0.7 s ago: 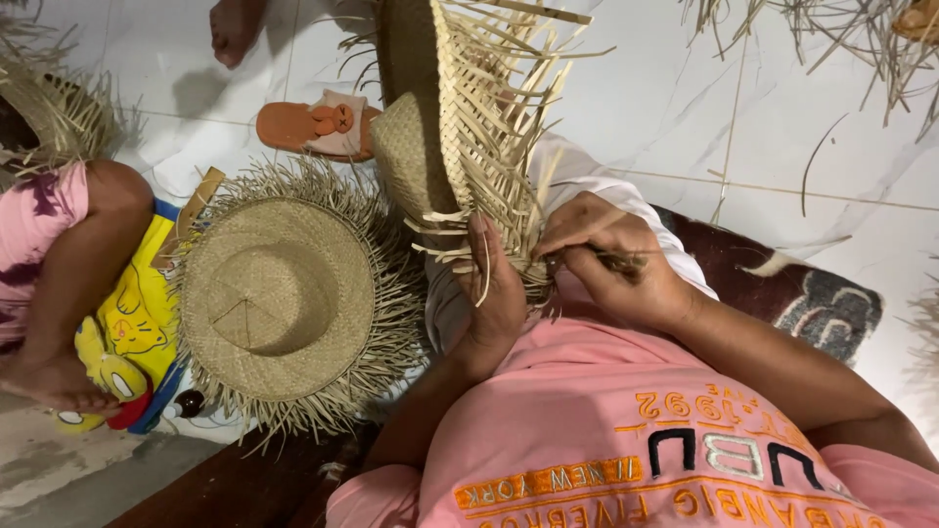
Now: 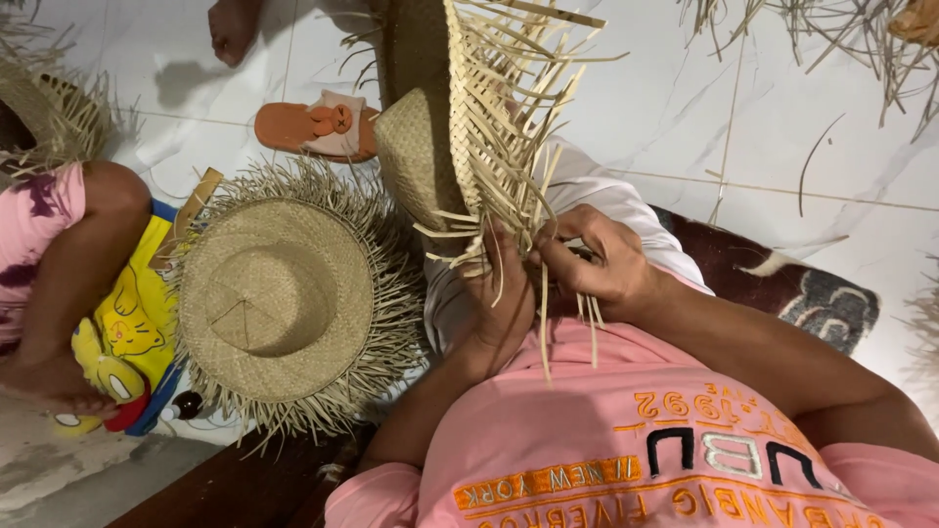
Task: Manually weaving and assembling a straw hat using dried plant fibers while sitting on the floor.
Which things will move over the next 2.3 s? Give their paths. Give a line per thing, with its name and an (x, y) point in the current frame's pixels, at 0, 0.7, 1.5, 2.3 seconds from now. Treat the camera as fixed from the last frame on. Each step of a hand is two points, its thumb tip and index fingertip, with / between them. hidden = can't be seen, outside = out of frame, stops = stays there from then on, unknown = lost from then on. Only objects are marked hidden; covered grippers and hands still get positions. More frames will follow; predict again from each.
left hand: (518, 242)/(505, 219) (488, 228)/(490, 217) (501, 238)/(488, 217) (497, 234)/(494, 232)
right hand: (528, 263)/(528, 254) (548, 234)/(546, 228) (519, 263)/(516, 253) (545, 227)/(539, 231)

